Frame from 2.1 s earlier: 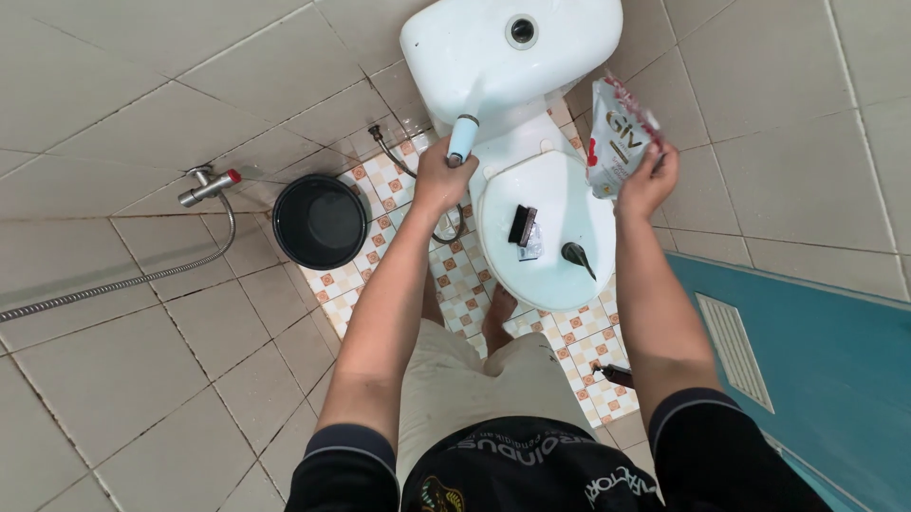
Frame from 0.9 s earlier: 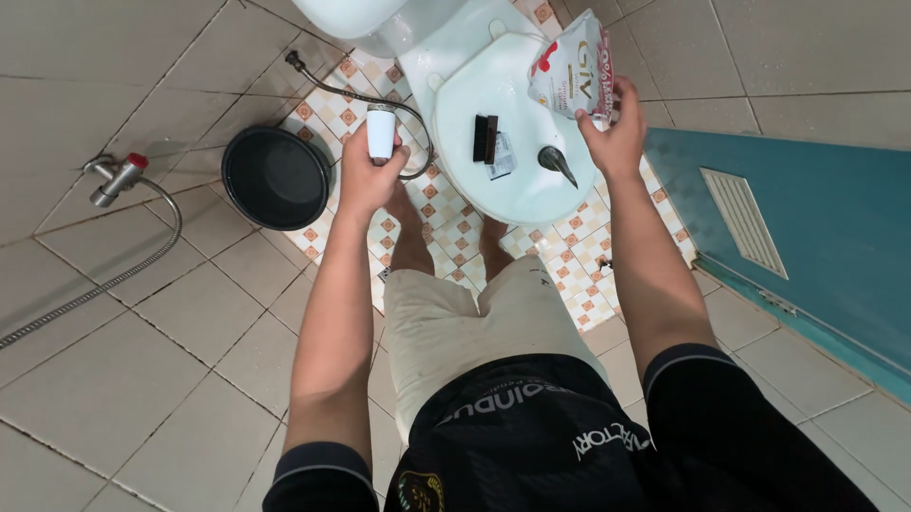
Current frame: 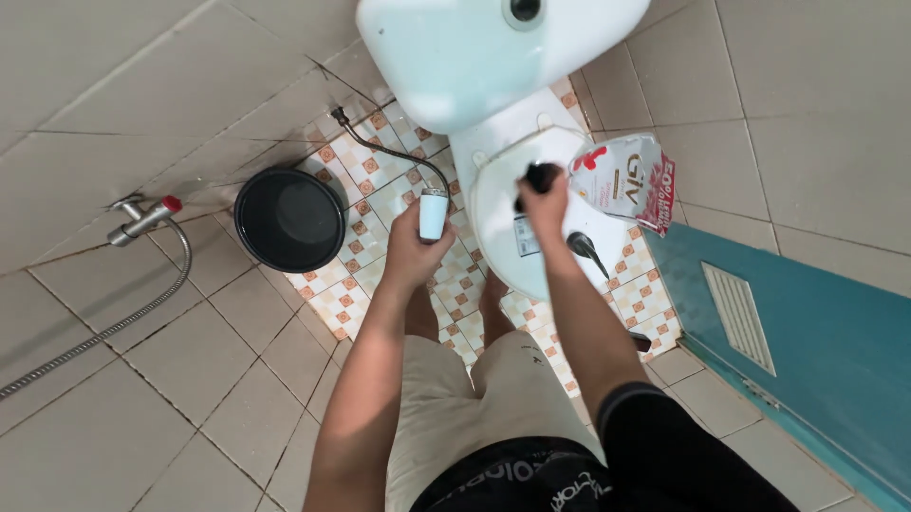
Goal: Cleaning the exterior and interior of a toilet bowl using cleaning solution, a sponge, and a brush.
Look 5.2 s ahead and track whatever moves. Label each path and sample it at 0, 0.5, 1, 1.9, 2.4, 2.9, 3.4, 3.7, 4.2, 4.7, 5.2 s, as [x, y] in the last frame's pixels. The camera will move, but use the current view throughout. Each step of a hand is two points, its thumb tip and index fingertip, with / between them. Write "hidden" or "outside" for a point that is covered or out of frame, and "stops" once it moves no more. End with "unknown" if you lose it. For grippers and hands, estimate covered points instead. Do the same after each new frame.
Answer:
white bidet sprayer with metal hose: [433, 216] [429, 218] [428, 216] [431, 206] [428, 214] [436, 214] [426, 211] [420, 219] [417, 222] [401, 228] [411, 217]
brown scrub brush with black bristles: [538, 179] [553, 104] outside outside outside [486, 61] outside outside [396, 84] [403, 46] [443, 11]
left hand: [456, 228]/[446, 219] [449, 229]/[439, 220] [449, 230]/[440, 207] [453, 225]/[443, 206] [447, 226]/[440, 206] [453, 230]/[445, 205] [447, 224]/[438, 214] [441, 232]/[432, 222] [438, 228]/[429, 220] [425, 236]/[416, 228] [435, 227]/[425, 221]
right hand: [519, 181]/[544, 167] outside outside outside [546, 11]/outside [482, 87]/[466, 61] outside outside [405, 98]/[391, 86] [422, 62]/[406, 45] [432, 38]/[430, 25]

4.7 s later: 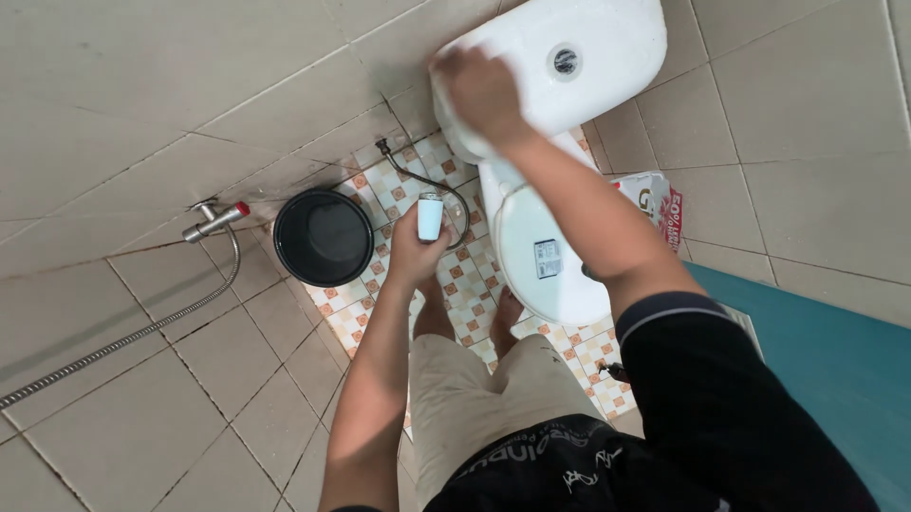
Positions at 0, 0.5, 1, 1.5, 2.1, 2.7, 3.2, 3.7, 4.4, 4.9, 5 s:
white bidet sprayer with metal hose: [430, 218] [439, 209] [426, 212] [423, 213] [441, 204] [439, 193] [452, 187] [461, 184] stops
brown scrub brush with black bristles: [444, 63] [479, 38] [437, 43] [447, 51] [554, 48] [561, 117] [661, 106] [553, 150] [515, 126] [492, 112] [503, 88]
left hand: [450, 226]/[443, 219] [459, 220]/[451, 214] [448, 223]/[439, 215] [447, 224]/[437, 208] [467, 217]/[456, 207] [465, 204]/[457, 195] [478, 199]/[470, 190] [487, 193]/[479, 187] stops
right hand: [458, 77]/[446, 62] [467, 60]/[467, 49] [431, 81]/[426, 69] [442, 79]/[434, 65] [517, 68]/[513, 60] [580, 105]/[554, 102] [660, 96]/[686, 90] [567, 139]/[583, 126] [559, 27]/[560, 37] [513, 90]/[507, 80] [528, 88]/[515, 75]

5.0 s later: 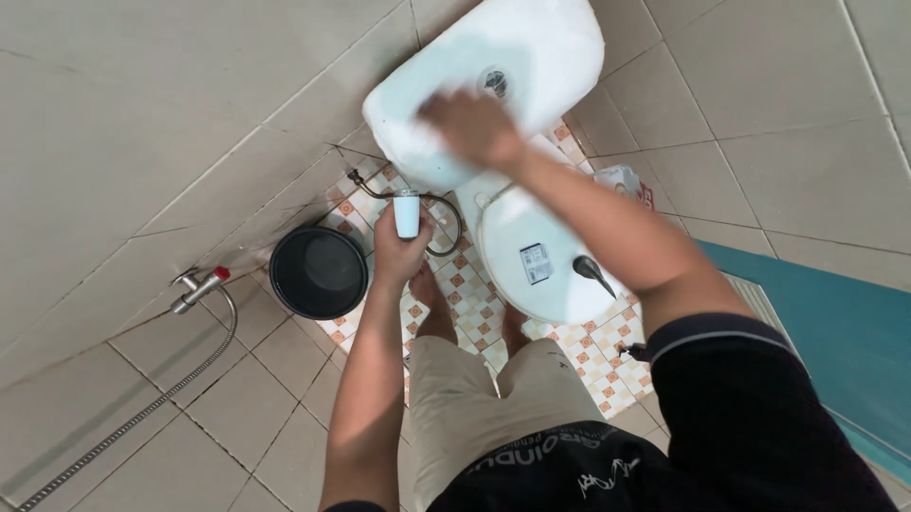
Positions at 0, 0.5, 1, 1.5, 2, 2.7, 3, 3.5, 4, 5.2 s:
white bidet sprayer with metal hose: [407, 216] [404, 224] [426, 231] [428, 237] [431, 237] [427, 245] [432, 249] [447, 266] [441, 280] [422, 281]
brown scrub brush with black bristles: [431, 110] [558, 92] [550, 132] [550, 140] [526, 150] [494, 164] [505, 181] [480, 250] [473, 264] [458, 273]
dark pointed nozzle cap: [591, 272] [591, 272] [591, 272] [591, 272] [591, 272] [591, 272] [591, 272] [591, 272] [591, 272] [592, 318]
left hand: [430, 224]/[424, 218] [426, 226]/[417, 222] [444, 235]/[434, 224] [442, 239]/[432, 225] [447, 242]/[436, 232] [446, 249]/[436, 237] [450, 255]/[442, 241] [473, 269]/[455, 258] [471, 285]/[453, 270] [449, 292]/[435, 276]
right hand: [455, 105]/[442, 93] [556, 91]/[564, 75] [552, 137]/[551, 122] [523, 153]/[519, 149] [501, 152]/[501, 150] [483, 166]/[479, 161] [502, 196]/[509, 168] [490, 261]/[498, 247] [534, 273]/[572, 265] [602, 318]/[604, 327]

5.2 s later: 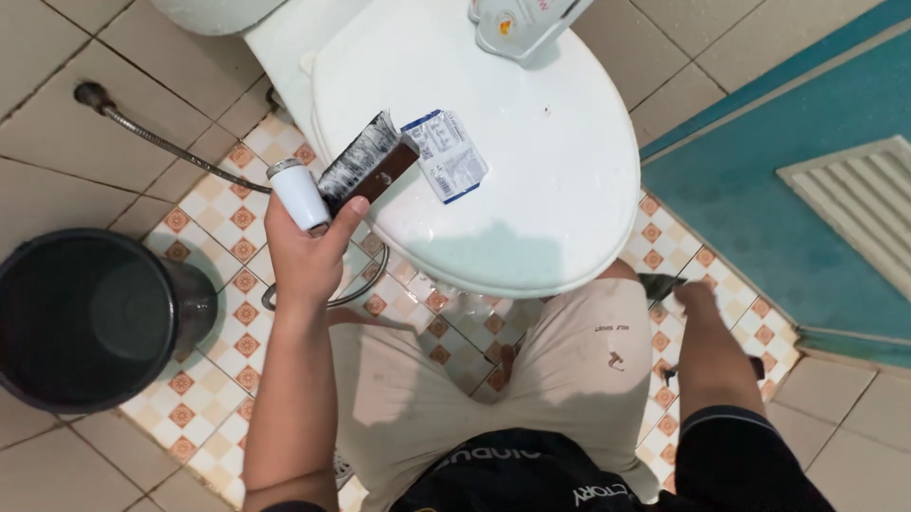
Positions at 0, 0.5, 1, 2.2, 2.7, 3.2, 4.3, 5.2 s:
white bidet sprayer with metal hose: [300, 196] [299, 189] [289, 190] [330, 220] [387, 232] [344, 235] [318, 236] [319, 238]
white and red Giv soap pouch: [524, 20] [642, 108] [741, 181] [661, 280] stops
brown scrub brush with black bristles: [369, 164] [367, 160] [361, 153] [394, 190] [459, 207] [535, 75] hidden [447, 234]
small white and blue sachet: [446, 155] [446, 155] [446, 155] [688, 189] [662, 329] stops
left hand: [364, 206]/[330, 187] [362, 196]/[328, 172] [356, 193]/[309, 175] [384, 222]/[348, 202] [447, 245]/[411, 210] [397, 242]/[367, 204] [355, 240]/[329, 205] [353, 238]/[322, 208]

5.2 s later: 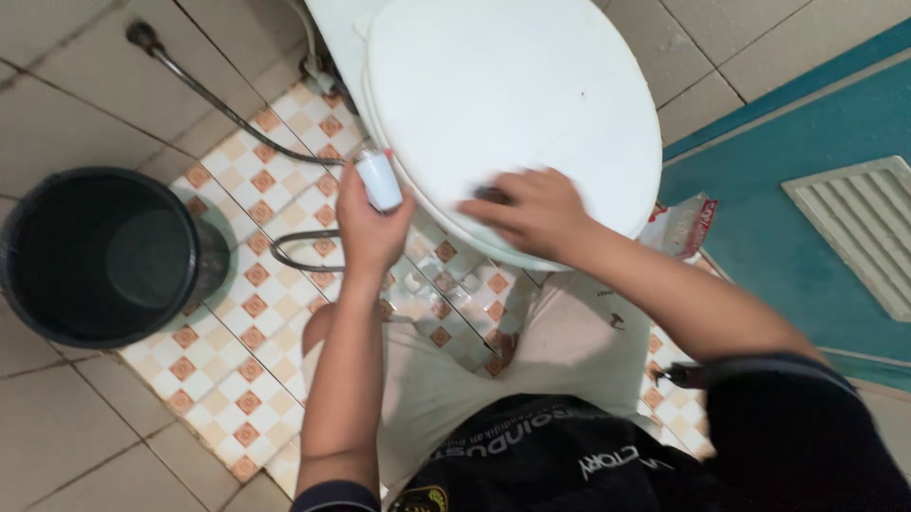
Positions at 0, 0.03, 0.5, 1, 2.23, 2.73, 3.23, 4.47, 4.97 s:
white bidet sprayer with metal hose: [379, 181] [384, 187] [421, 165] [415, 159] [339, 189] [331, 190] [374, 193] [430, 262] [384, 247]
brown scrub brush with black bristles: [495, 196] [520, 190] [621, 207] outside [314, 78] [393, 145] [490, 227] hidden hidden
left hand: [409, 185]/[386, 152] [413, 188]/[390, 155] [448, 176]/[404, 134] [437, 168]/[402, 135] [361, 178]/[326, 162] [357, 182]/[320, 163] [402, 200]/[375, 167] [471, 256]/[433, 228] [419, 237]/[379, 218]
right hand: [491, 203]/[475, 197] [525, 180]/[514, 176] [616, 210]/[602, 201] outside [329, 67]/[312, 65] [449, 183]/[433, 182] [480, 260]/[442, 252] unknown

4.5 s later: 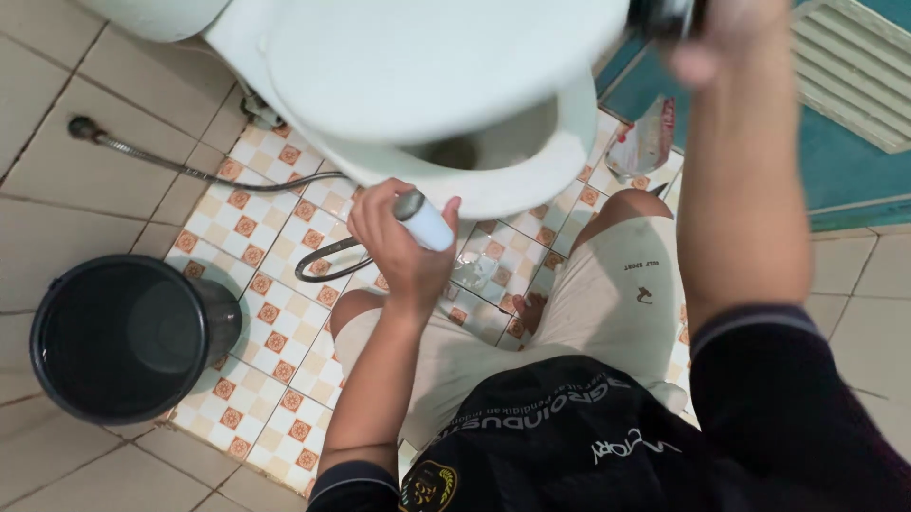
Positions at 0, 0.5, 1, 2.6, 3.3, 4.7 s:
white bidet sprayer with metal hose: [423, 222] [377, 224] [385, 211] [353, 202] [337, 108] [285, 36]
brown scrub brush with black bristles: hidden hidden [338, 116] hidden outside outside
left hand: [460, 203]/[413, 188] [406, 203]/[362, 198] [410, 197]/[372, 190] [378, 196]/[341, 182] [372, 106]/[332, 101] [311, 37]/[274, 36]

